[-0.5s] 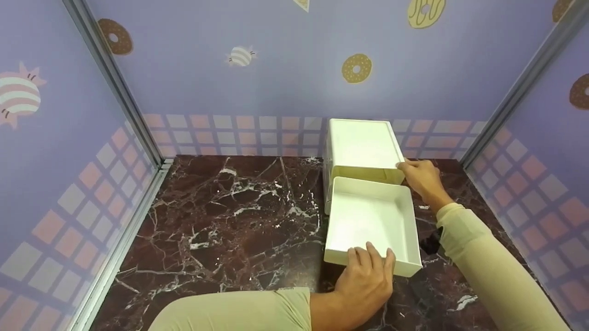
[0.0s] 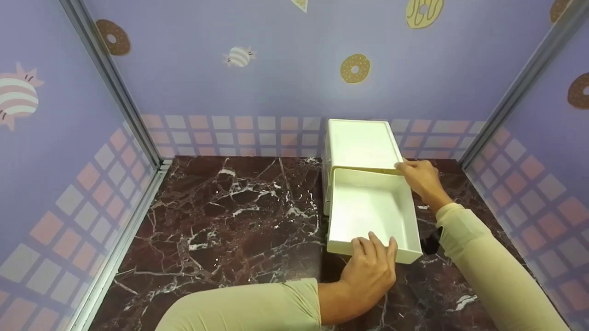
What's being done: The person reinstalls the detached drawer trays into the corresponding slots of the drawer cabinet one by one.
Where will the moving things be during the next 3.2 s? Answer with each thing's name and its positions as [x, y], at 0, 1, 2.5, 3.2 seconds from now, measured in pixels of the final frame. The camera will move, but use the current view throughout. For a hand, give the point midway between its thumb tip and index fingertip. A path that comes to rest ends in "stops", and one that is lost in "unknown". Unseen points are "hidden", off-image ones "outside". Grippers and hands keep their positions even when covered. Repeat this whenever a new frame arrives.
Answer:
white drawer tray with red knob: [372, 213] [371, 195] [368, 188] hidden
left hand: [387, 244] [385, 215] [380, 236] unknown

